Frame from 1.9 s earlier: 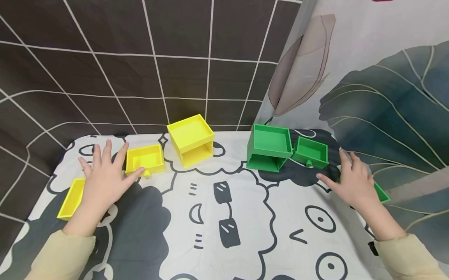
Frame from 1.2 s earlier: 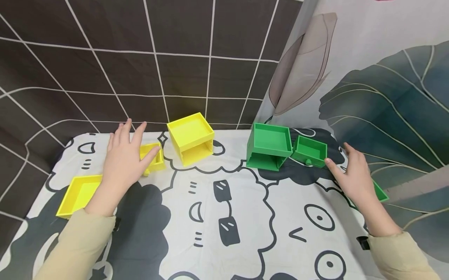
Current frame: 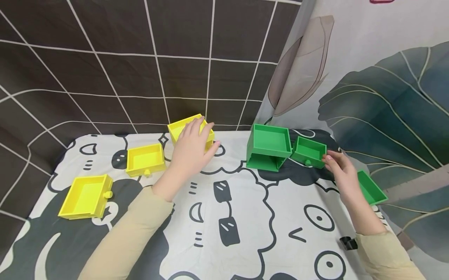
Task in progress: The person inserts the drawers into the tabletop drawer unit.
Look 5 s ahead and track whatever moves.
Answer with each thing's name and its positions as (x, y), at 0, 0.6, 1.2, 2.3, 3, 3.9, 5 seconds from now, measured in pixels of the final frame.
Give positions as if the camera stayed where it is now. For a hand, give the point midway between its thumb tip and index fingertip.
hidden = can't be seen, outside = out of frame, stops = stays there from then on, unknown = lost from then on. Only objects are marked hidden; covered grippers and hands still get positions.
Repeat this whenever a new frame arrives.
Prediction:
green drawer with knob: (309, 152) (309, 152) (309, 152) (309, 152) (309, 152) (311, 152) (310, 168)
left hand: (217, 133) (246, 137) (258, 135) (261, 130) stops
right hand: (332, 153) (326, 159) (323, 163) (316, 164) (314, 161) (315, 160) (318, 182)

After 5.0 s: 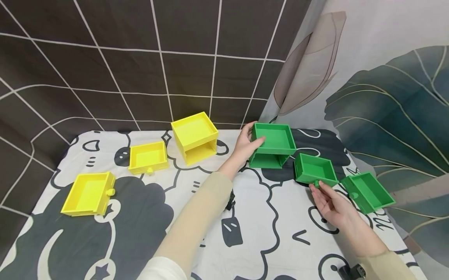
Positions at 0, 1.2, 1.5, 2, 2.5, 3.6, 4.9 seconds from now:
green drawer with knob: (316, 170) (281, 174) (275, 172) (272, 169) (277, 169) (275, 164) (274, 154)
right hand: (323, 183) (292, 189) (286, 187) (282, 182) (287, 182) (282, 174) (277, 158)

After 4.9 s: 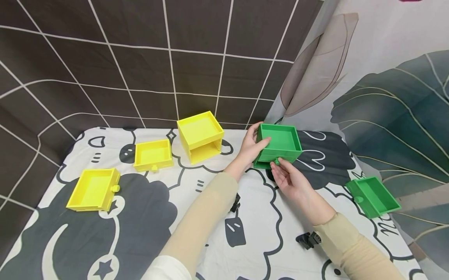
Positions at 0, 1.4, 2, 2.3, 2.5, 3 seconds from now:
right hand: (282, 159) (294, 175) (311, 184) (320, 187) (325, 189) (338, 192)

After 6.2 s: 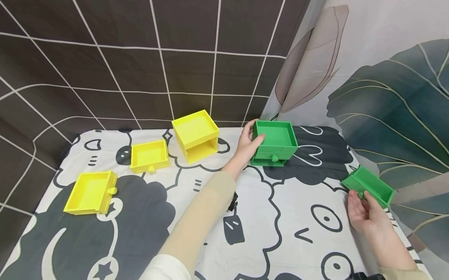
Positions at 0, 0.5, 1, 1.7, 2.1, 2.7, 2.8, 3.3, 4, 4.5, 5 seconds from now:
green drawer with knob: hidden hidden (344, 179) (322, 176) (314, 178) (304, 181) (302, 181) (294, 181) (282, 177) (274, 176) (272, 175)

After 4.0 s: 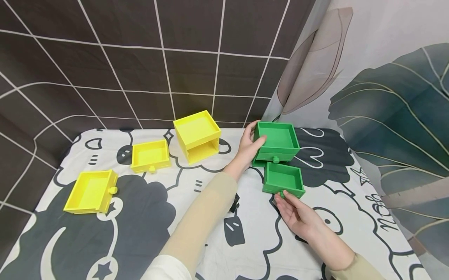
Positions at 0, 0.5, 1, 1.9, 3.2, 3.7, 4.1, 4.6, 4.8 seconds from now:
green drawer with knob: (283, 179) (276, 177) (274, 176) (275, 175) (274, 172) (273, 169) (272, 166) stops
right hand: (288, 193) (281, 191) (278, 189) (281, 187) (278, 183) (276, 178) (275, 172) (274, 167) (274, 166)

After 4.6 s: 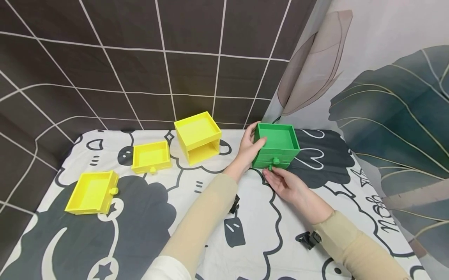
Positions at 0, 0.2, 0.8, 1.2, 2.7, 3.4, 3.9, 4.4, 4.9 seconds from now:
left hand: (266, 129) (266, 129) (266, 129) (266, 129) (238, 149) (197, 161) (175, 170) (155, 175) (152, 176)
right hand: (275, 168) (275, 167) (274, 169) (274, 172) (269, 160) (251, 149) (236, 138) (228, 128) (223, 120)

